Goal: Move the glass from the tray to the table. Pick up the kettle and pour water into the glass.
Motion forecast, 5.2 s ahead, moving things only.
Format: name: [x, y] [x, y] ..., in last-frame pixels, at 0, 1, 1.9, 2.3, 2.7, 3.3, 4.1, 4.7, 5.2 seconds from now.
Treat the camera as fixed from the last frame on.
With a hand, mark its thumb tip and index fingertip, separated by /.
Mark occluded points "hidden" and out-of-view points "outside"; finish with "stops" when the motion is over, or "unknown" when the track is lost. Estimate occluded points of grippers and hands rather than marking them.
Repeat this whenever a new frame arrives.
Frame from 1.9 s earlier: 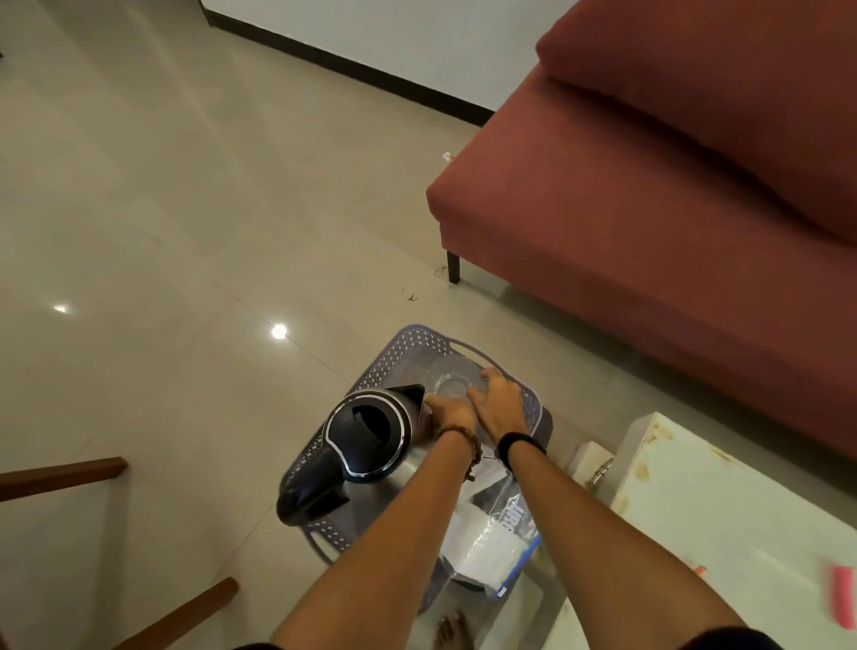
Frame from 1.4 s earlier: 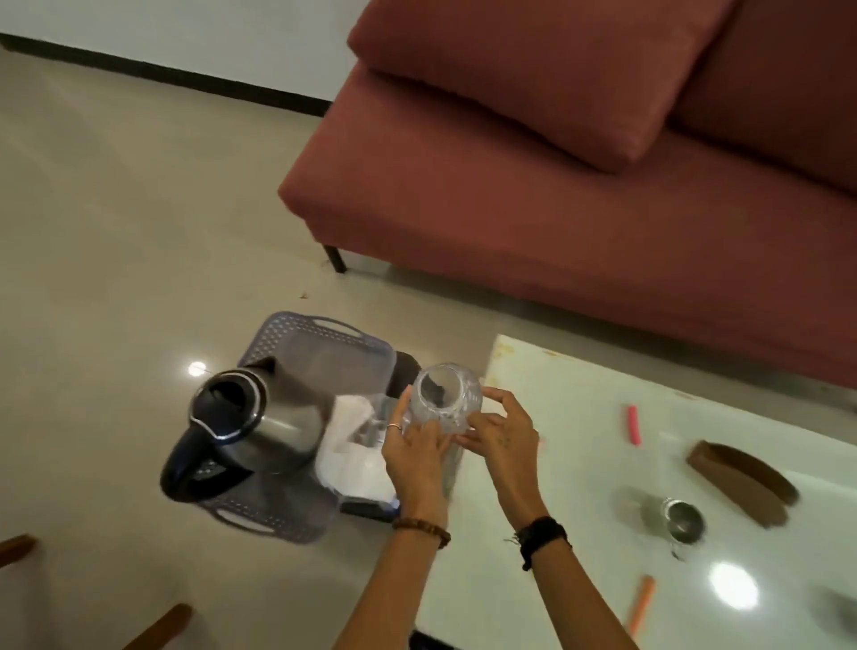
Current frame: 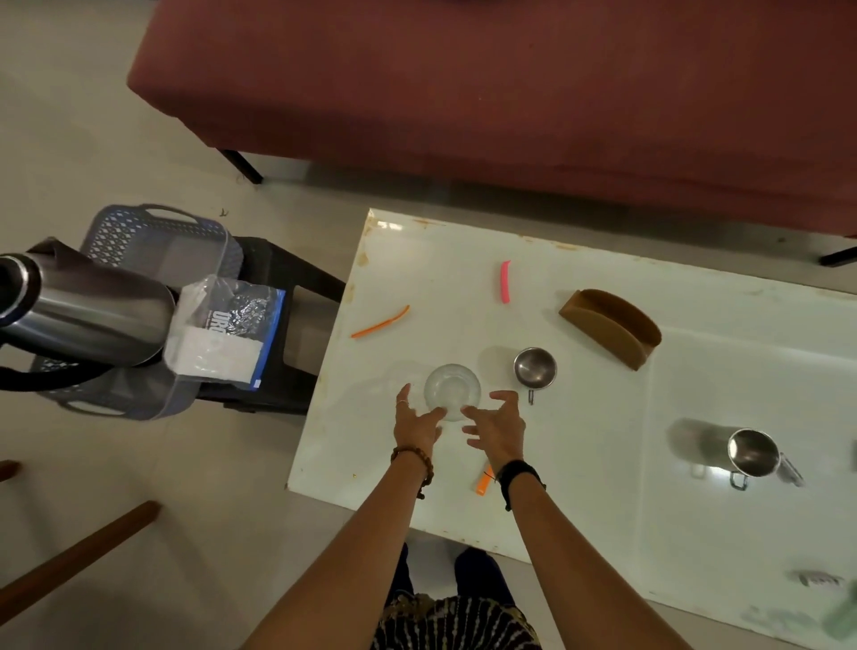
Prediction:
steel kettle with black handle: [78, 315] [78, 315] outside [191, 397] [463, 492] [510, 491] [510, 483] stops
left hand: [445, 409]/[412, 387] [37, 411]/[5, 374] [48, 382]/[10, 340] [237, 446]/[215, 396] [393, 458]/[368, 392] [450, 413]/[433, 359] stops
right hand: [466, 409]/[488, 399] outside outside [78, 496]/[131, 520] [439, 556]/[464, 592] [503, 512]/[523, 543] [483, 495]/[498, 517] [468, 485]/[484, 510] [465, 484]/[482, 507]

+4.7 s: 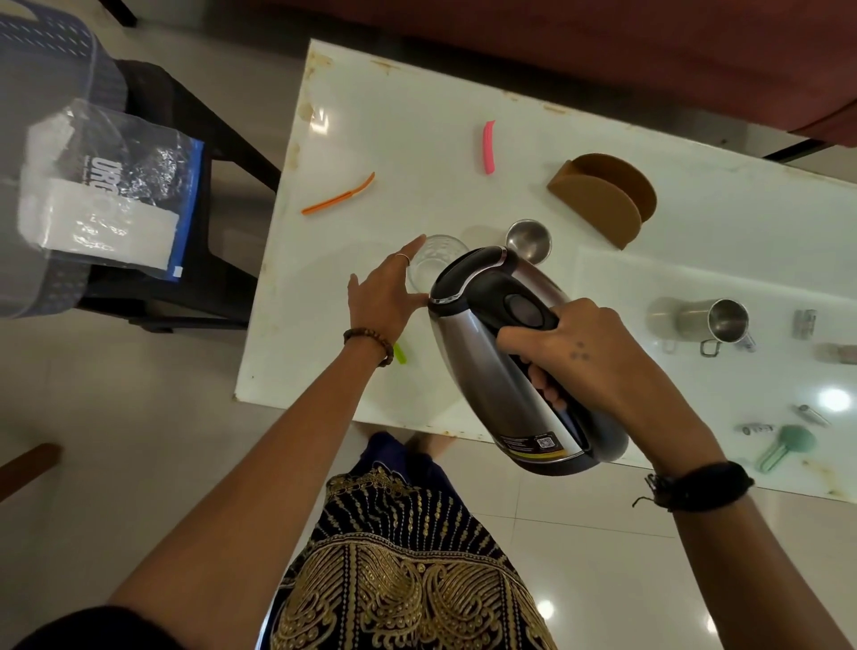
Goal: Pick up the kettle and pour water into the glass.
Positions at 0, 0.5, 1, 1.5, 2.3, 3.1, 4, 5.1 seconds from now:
right hand: [504, 347]/[528, 372] [501, 346]/[522, 370] [506, 350]/[527, 373] [509, 349]/[529, 371] [499, 337]/[523, 368] [496, 330]/[522, 361] stops

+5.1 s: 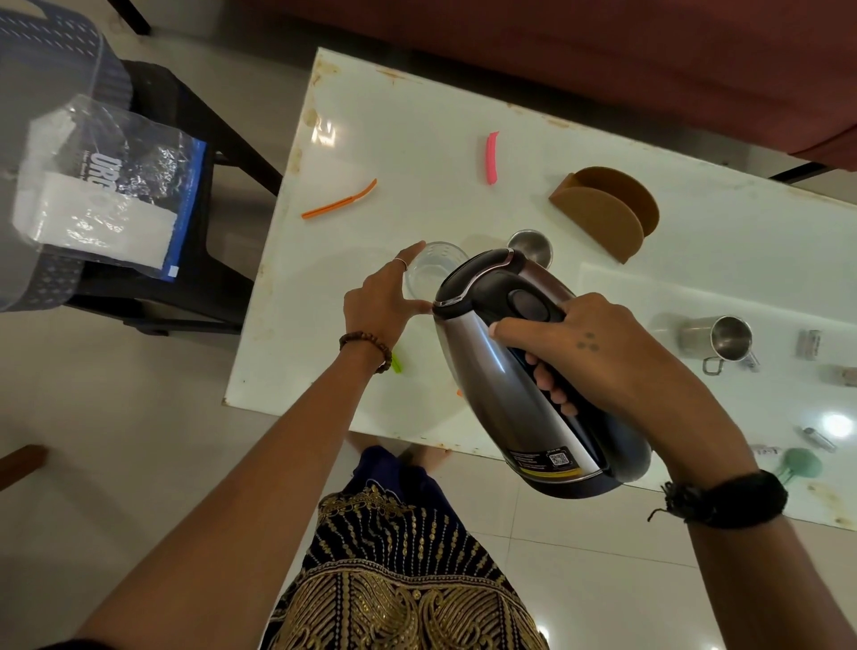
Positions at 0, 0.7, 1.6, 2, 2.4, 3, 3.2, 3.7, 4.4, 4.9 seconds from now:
steel kettle with black handle: [536, 371] [536, 372] [537, 369] [535, 369] [528, 374] [520, 378] [520, 380] [473, 364] [14, 138] outside
left hand: [436, 296]/[419, 239] [433, 297]/[419, 239] [436, 297]/[418, 240] [439, 299]/[419, 241] [431, 295]/[417, 241] [431, 293]/[417, 241] [434, 296]/[418, 240] [388, 295]/[386, 249] outside outside
right hand: [497, 335]/[527, 373] [495, 332]/[527, 374] [498, 332]/[521, 369] [503, 337]/[519, 370] [481, 331]/[499, 370] [465, 323]/[478, 364] [466, 323]/[480, 366] [432, 358]/[443, 416] outside outside

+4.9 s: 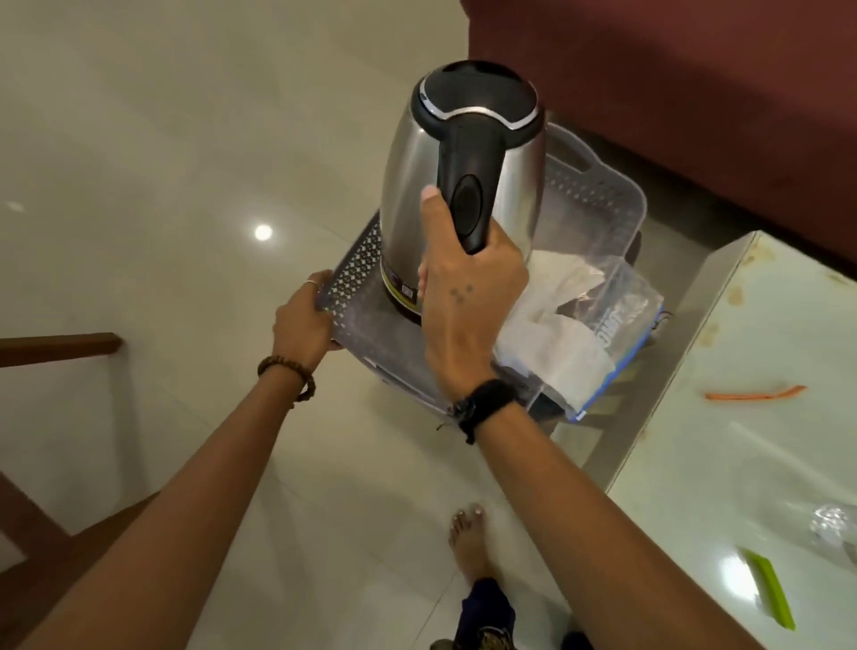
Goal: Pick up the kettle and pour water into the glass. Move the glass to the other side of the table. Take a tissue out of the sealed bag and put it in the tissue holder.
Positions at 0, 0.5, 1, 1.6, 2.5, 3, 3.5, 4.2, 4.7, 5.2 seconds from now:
clear drinking glass: [833, 529] [833, 529] [833, 529] [833, 529] outside outside outside outside stops
steel kettle with black handle: [463, 194] [451, 239] [397, 251] stops
left hand: [338, 307]/[338, 273] [341, 294]/[332, 269] [529, 489]/[539, 492] outside outside outside outside outside outside [532, 391]/[595, 343]
right hand: [424, 191]/[425, 236] [329, 312]/[358, 271] [556, 442]/[559, 427] outside outside outside outside outside outside [653, 422]/[627, 362]

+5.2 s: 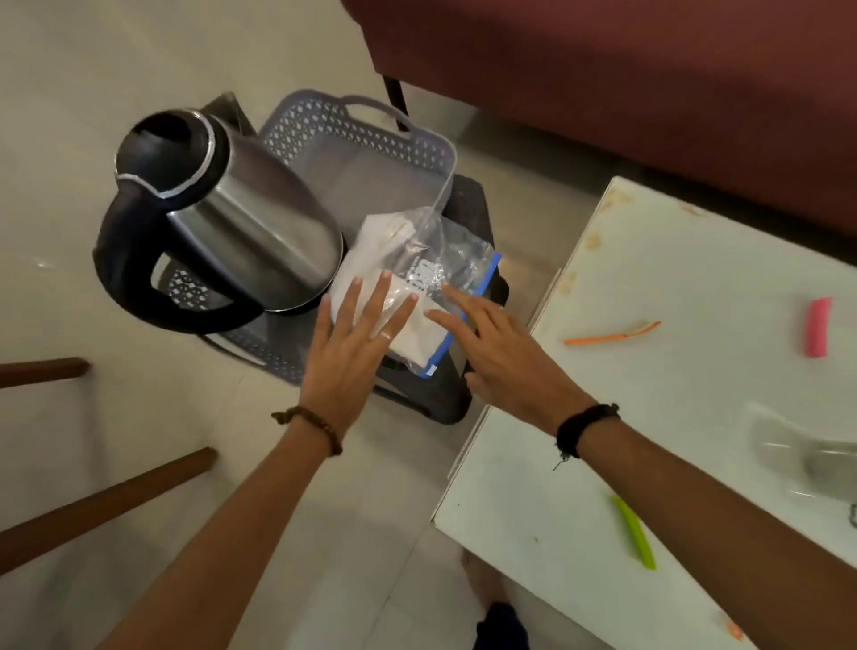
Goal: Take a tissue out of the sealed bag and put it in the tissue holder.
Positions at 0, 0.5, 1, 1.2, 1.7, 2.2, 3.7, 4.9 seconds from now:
clear zip bag with blue seal: [415, 284] [546, 302] outside outside outside outside outside [725, 492]
left hand: [356, 345]/[403, 290] [490, 322]/[498, 282] outside outside outside outside [790, 466]/[762, 432] [772, 408]/[761, 372]
right hand: [474, 363]/[431, 304] [547, 359]/[541, 292] outside outside outside outside outside outside

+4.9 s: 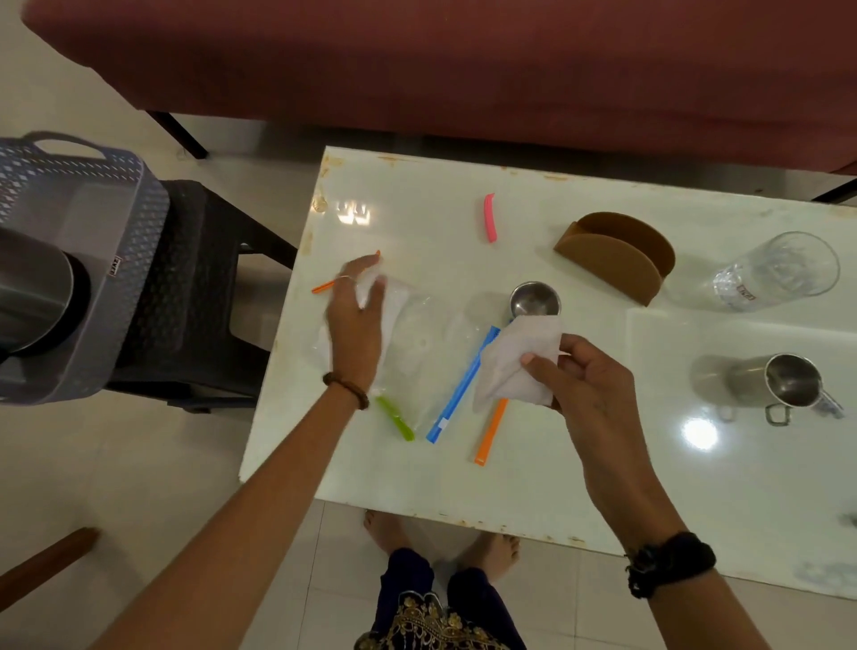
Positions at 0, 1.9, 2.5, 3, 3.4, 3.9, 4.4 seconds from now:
clear zip bag with blue seal: [404, 355] [369, 329] stops
white paper tissue: [520, 362] [500, 382] [483, 364] [495, 376] [457, 353] [482, 342] [617, 378]
left hand: [381, 278]/[377, 257] [399, 337]/[471, 328] [458, 349]/[486, 330] [440, 367]/[460, 348] [450, 340]/[473, 317] [439, 313]/[489, 305] [542, 313]/[549, 289]
right hand: [527, 355]/[522, 334] [573, 334]/[560, 327] [531, 338]/[514, 326] [533, 363]/[538, 324] [489, 390]/[478, 338] [473, 401]/[486, 335] [647, 337]/[625, 353]

